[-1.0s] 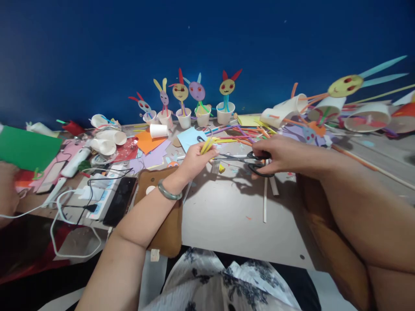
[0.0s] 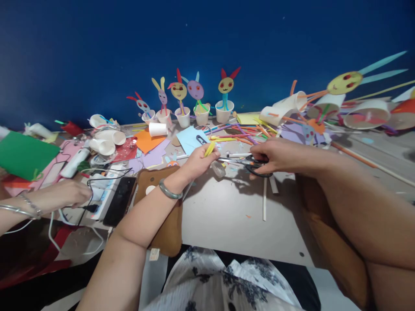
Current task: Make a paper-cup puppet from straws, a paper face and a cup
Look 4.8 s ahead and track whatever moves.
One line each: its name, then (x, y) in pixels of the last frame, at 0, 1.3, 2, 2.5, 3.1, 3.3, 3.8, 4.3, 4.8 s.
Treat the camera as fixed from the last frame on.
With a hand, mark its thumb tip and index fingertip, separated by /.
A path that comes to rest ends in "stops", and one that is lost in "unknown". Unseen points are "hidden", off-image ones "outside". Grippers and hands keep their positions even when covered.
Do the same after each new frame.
black-handled scissors: (248, 162) (230, 196) (223, 199) stops
left hand: (221, 152)/(216, 154) (219, 149)/(215, 151) (222, 152)/(219, 153) (221, 152)/(220, 152) (222, 157)/(219, 155) (223, 159)/(221, 156) (221, 161)/(221, 156) (222, 157)/(219, 158) (221, 157)/(219, 157)
right hand: (253, 170)/(265, 161) (245, 199)/(241, 192) (223, 156)/(222, 153) (223, 154)/(217, 155) (227, 149)/(225, 146) (226, 155)/(223, 145) (224, 159)/(222, 149) (222, 158)/(220, 156) (222, 156)/(221, 156)

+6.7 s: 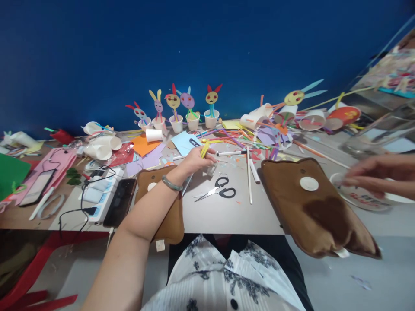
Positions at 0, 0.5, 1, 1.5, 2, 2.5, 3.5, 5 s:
blue straw with yellow strips: (204, 152) (204, 152) (203, 150) (198, 146) (199, 146) (199, 148) (199, 147) (206, 152)
roll of clear tape: (209, 171) (211, 171) (213, 169) (213, 162) (219, 158) (221, 159) (222, 159) (227, 149)
left hand: (213, 164)/(215, 153) (215, 163)/(215, 154) (218, 159)/(216, 152) (219, 149)/(211, 145) (221, 147)/(212, 145) (220, 147)/(210, 145) (213, 144)/(213, 146) (218, 149)/(219, 150)

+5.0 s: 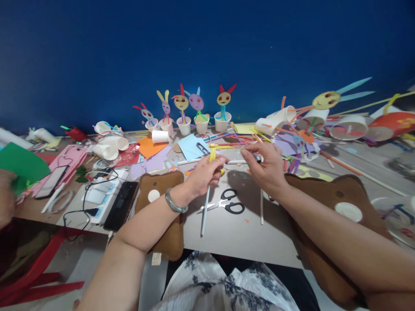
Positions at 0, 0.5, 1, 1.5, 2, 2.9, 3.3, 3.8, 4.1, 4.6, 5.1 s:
blue straw with yellow strips: (211, 161) (229, 186) (238, 185) (239, 185) (240, 186) (225, 165) (228, 168) (229, 169) stops
left hand: (226, 159)/(226, 160) (246, 177)/(244, 184) (255, 187)/(242, 193) (251, 183)/(241, 194) (255, 187)/(245, 198) (235, 162)/(235, 171) (240, 165)/(234, 174) (241, 168)/(236, 177) (243, 168)/(236, 177) (240, 170)/(237, 178) (236, 166)/(235, 180)
right hand: (242, 151)/(241, 153) (240, 151)/(241, 154) (234, 159)/(234, 162) (233, 160)/(233, 164) (231, 161)/(231, 165) (239, 162)/(245, 169) (235, 166)/(242, 173) (234, 166)/(242, 173) (233, 165)/(243, 174) stops

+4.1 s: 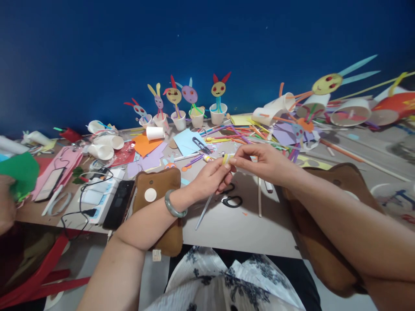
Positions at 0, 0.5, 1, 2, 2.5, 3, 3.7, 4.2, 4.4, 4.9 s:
left hand: (237, 162)/(232, 171) (235, 164)/(233, 172) (231, 160)/(231, 173) (227, 155)/(227, 166) (225, 153)/(228, 164) (228, 154)/(230, 166) (231, 156)/(234, 169) stops
right hand: (228, 159)/(239, 167) (226, 159)/(240, 167) (226, 159)/(239, 169) (228, 160)/(227, 159) (229, 159)/(225, 158) (230, 161)/(228, 151) (230, 162)/(237, 156) (232, 159)/(237, 152) (231, 158)/(236, 151) (230, 157)/(231, 153)

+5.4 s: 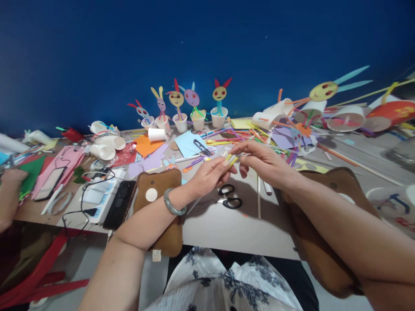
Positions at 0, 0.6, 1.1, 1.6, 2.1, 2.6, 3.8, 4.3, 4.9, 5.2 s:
blue straw with yellow strips: (229, 162) (229, 167) (228, 163) (228, 162) (228, 163) (229, 162) (235, 171) (232, 179) stops
left hand: (233, 158)/(233, 173) (235, 168)/(238, 180) (234, 158)/(235, 171) (233, 160)/(236, 173) (233, 160)/(235, 173) (231, 158)/(234, 172) (242, 168)/(246, 184) (241, 169)/(245, 182) (241, 168)/(241, 179) (242, 170)/(235, 188)
right hand: (234, 156)/(231, 154) (230, 161)/(232, 160) (233, 152)/(235, 156) (231, 154)/(232, 162) (231, 154)/(231, 163) (233, 163)/(228, 151) (233, 166)/(234, 158) (237, 170)/(226, 153) stops

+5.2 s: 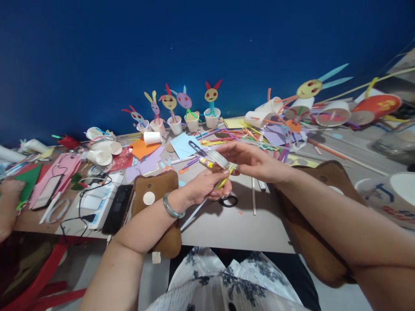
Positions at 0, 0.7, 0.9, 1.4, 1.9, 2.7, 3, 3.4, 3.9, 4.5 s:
blue straw with yellow strips: (224, 181) (224, 187) (224, 186) (225, 185) (223, 186) (223, 187) (222, 184) (218, 170) (211, 162) (209, 160)
roll of clear tape: (219, 160) (218, 163) (218, 163) (220, 163) (224, 165) (225, 166) (227, 166) (233, 164) (221, 174) (229, 167)
left hand: (234, 169)/(229, 187) (235, 175)/(236, 185) (233, 174)/(235, 184) (235, 171)/(236, 185) (234, 171)/(235, 185) (235, 171)/(237, 184) (232, 167)/(234, 181) (225, 160)/(226, 175) (218, 153)/(221, 164) (213, 153)/(219, 160)
right hand: (229, 171)/(217, 152) (219, 171)/(216, 158) (219, 168)/(220, 155) (221, 165)/(227, 156) (226, 161)/(234, 159) (227, 154)/(233, 157) (228, 156)/(235, 157) (231, 156)/(238, 156) (220, 167)/(234, 161) (220, 174)/(220, 157)

